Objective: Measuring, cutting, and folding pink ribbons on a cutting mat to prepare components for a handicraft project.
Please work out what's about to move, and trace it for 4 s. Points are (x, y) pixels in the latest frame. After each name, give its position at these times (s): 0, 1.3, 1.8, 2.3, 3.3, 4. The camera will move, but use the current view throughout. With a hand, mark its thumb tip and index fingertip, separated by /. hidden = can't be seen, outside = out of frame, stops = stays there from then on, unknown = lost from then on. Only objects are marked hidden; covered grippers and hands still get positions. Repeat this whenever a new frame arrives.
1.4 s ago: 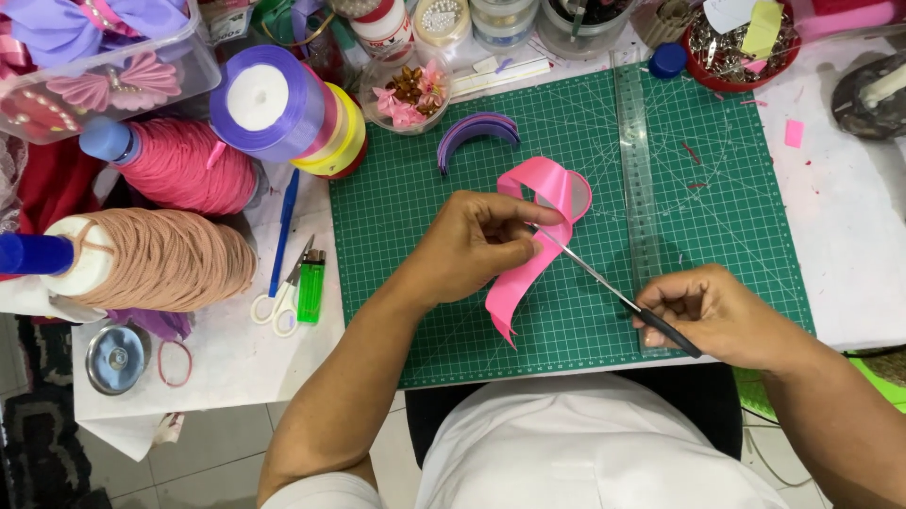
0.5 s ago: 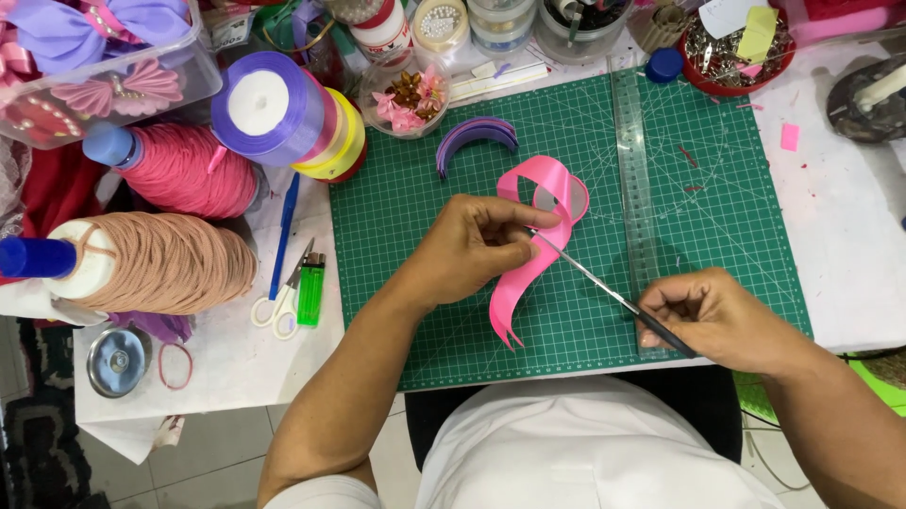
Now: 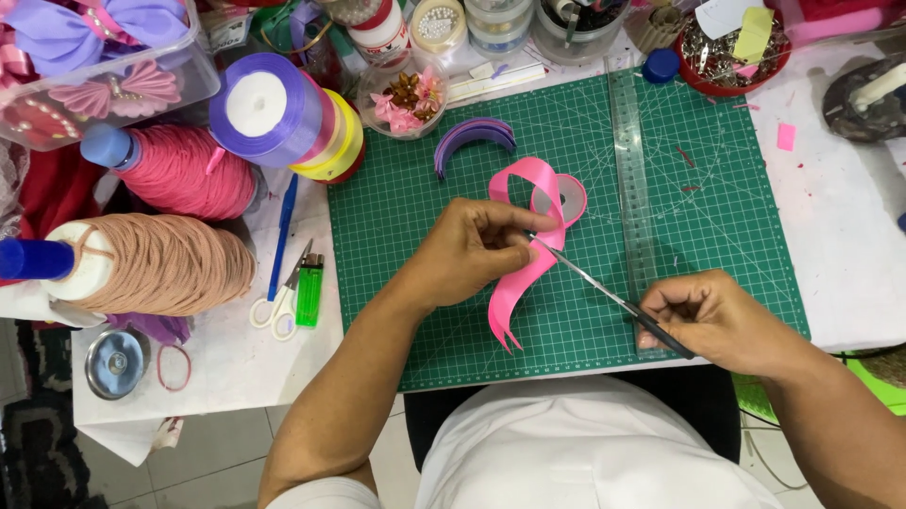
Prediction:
black-handled scissors: (620, 303) (725, 179) (751, 210) stops
roll of pink ribbon: (561, 199) (558, 203) (526, 213) (579, 196) (579, 197) (597, 212)
bunch of cut pink ribbon strips: (508, 293) (514, 220) (489, 179) (505, 201) (494, 223) (532, 254)
left hand: (530, 254)/(559, 227) (523, 172)/(503, 101) (484, 141)/(450, 89) (504, 160)/(481, 97) (497, 176)/(481, 99) (544, 210)/(539, 130)
right hand: (642, 327)/(642, 342) (730, 202)/(733, 177) (503, 230)/(531, 201) (560, 181)/(570, 177) (535, 236)/(542, 232) (620, 139)/(602, 128)

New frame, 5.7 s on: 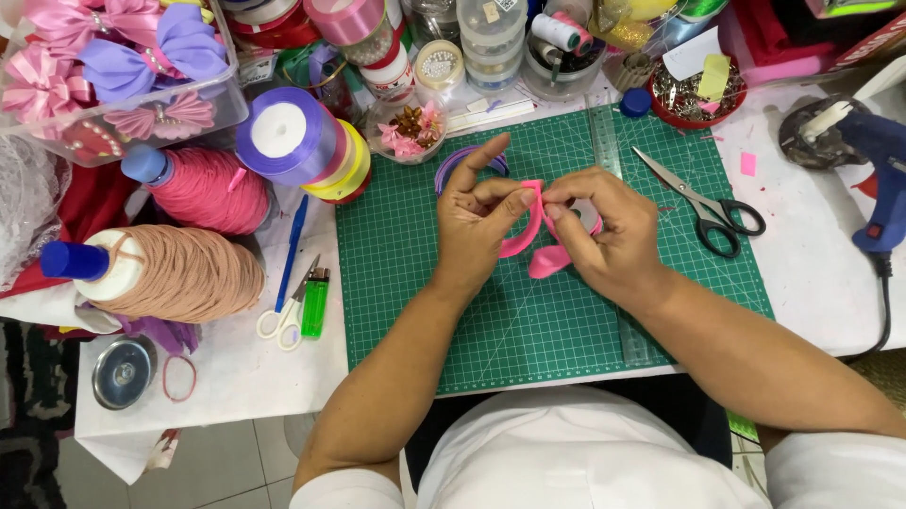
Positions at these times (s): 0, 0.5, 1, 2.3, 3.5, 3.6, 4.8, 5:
bunch of cut pink ribbon strips: (528, 229) (530, 226) (534, 225) (543, 226) (552, 230) (549, 230) (580, 221) (577, 250)
left hand: (535, 193)/(504, 135) (531, 188)/(493, 132) (536, 190)/(485, 125) (539, 193)/(488, 131) (544, 196)/(484, 133) (541, 195)/(481, 133) (560, 253)/(606, 257) (551, 244)/(626, 274)
right hand: (545, 200)/(547, 196) (551, 190)/(549, 185) (554, 189)/(564, 174) (554, 182)/(556, 181) (552, 182)/(555, 182) (552, 182)/(557, 174) (604, 187)/(610, 186) (599, 252)/(604, 249)

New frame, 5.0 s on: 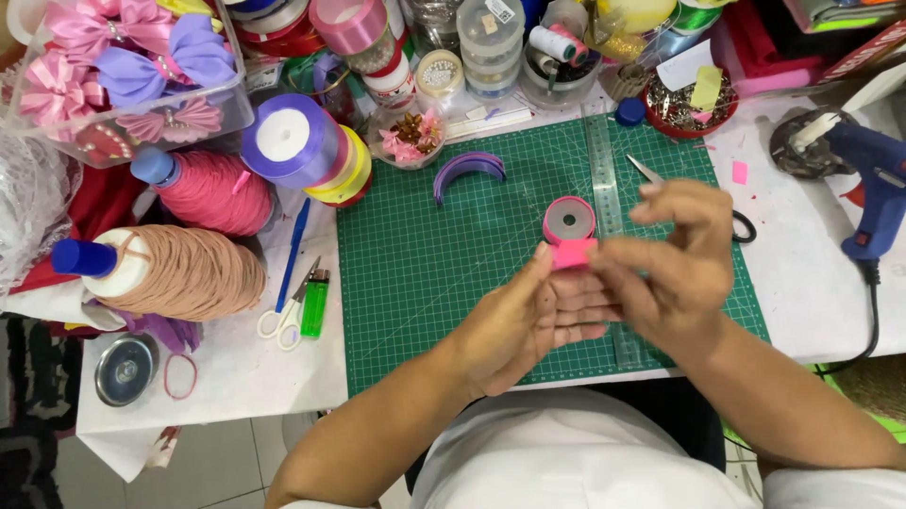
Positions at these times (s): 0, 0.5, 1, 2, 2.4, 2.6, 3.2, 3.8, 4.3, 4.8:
roll of pink ribbon: (569, 221) (571, 219) (570, 217) (566, 225) (565, 228) (569, 236) (570, 173) stops
bunch of cut pink ribbon strips: (572, 254) (557, 311) (529, 325) (517, 329) (503, 318) (479, 299) (450, 278) (510, 282) stops
left hand: (546, 248)/(620, 278) (567, 297)/(592, 319) (544, 298)/(569, 320) (515, 326)/(521, 361) (491, 317)/(495, 353) (474, 299)/(475, 335) (468, 273)/(471, 304) (507, 281)/(513, 317) stops
right hand: (593, 256)/(598, 253) (562, 335)/(570, 352) (527, 368)/(526, 375) (547, 297)/(517, 270) (538, 294)/(525, 295) (573, 266)/(552, 262) (644, 186)/(634, 131) (523, 276)/(515, 265) (523, 272)/(514, 267) (525, 267)/(524, 273)

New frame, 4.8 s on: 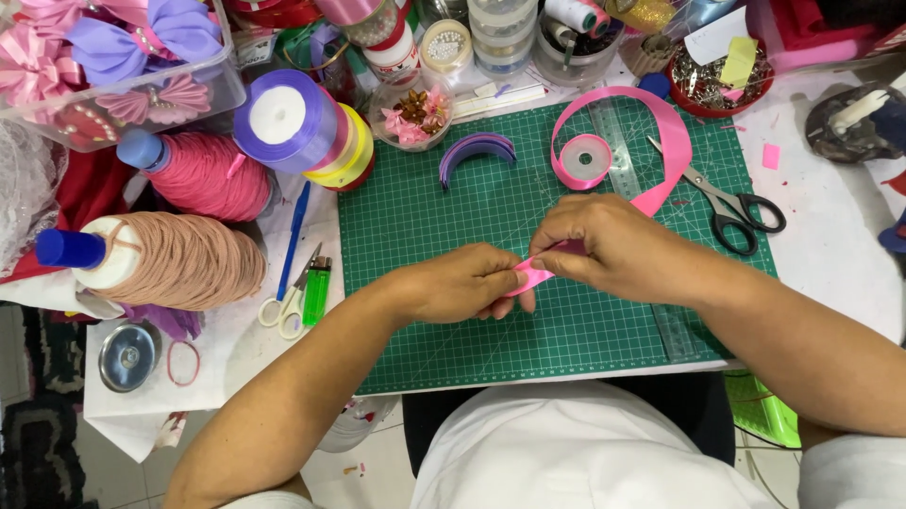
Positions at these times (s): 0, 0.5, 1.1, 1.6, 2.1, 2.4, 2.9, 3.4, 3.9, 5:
black-handled scissors: (716, 195) (716, 195) (738, 210) (767, 290) (636, 355) (608, 338) (604, 329) (603, 329) (601, 329) (776, 212)
bunch of cut pink ribbon strips: (525, 276) (527, 273) (507, 259) (512, 251) (519, 270) (528, 282) (528, 282) (530, 283) (529, 285) (484, 243)
left hand: (520, 273)/(528, 313) (527, 265)/(532, 301) (519, 249)/(523, 285) (523, 246)/(528, 279) (534, 258)/(542, 292) (543, 270)/(548, 304) (548, 270)/(560, 301) (549, 268)/(566, 296) (549, 269)/(567, 299) (495, 199)/(525, 210)
right hand: (537, 260)/(535, 266) (544, 259)/(541, 255) (763, 251)/(783, 225) (793, 336)/(803, 311) (645, 409)/(637, 383) (614, 371)/(610, 369) (606, 368)/(607, 363) (607, 372)/(608, 363) (607, 371)/(611, 365) (786, 249)/(812, 233)

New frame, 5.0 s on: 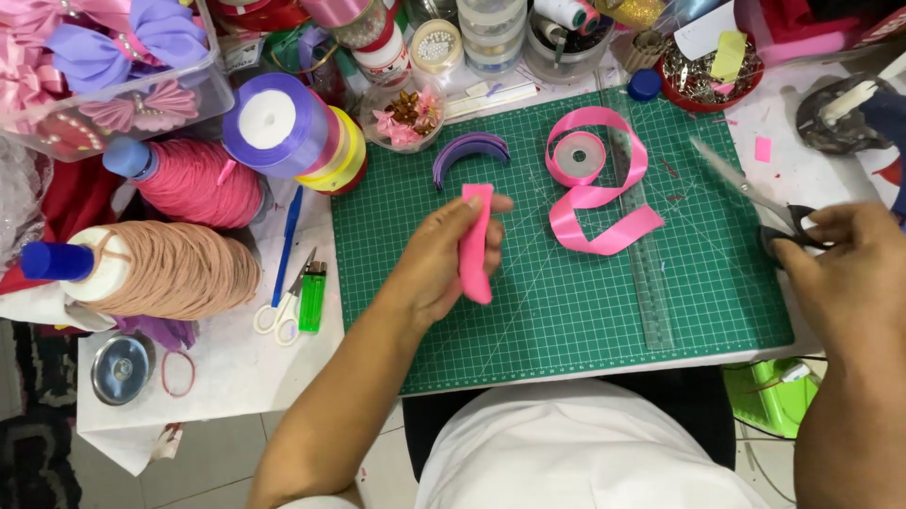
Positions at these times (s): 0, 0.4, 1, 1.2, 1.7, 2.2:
black-handled scissors: (763, 205) (746, 211) stops
bunch of cut pink ribbon strips: (474, 243) (511, 201) (565, 211) (570, 208) (566, 204) (561, 203)
left hand: (483, 200)/(514, 209) (502, 160)/(534, 157) (560, 187)/(581, 175) (559, 192)/(576, 176) (561, 195)/(566, 187) (563, 197)/(545, 181)
right hand: (774, 241)/(799, 224) (676, 221)/(679, 203) (562, 216)/(566, 221) (564, 210)/(565, 212) (562, 210)/(570, 209) (563, 210)/(577, 208)

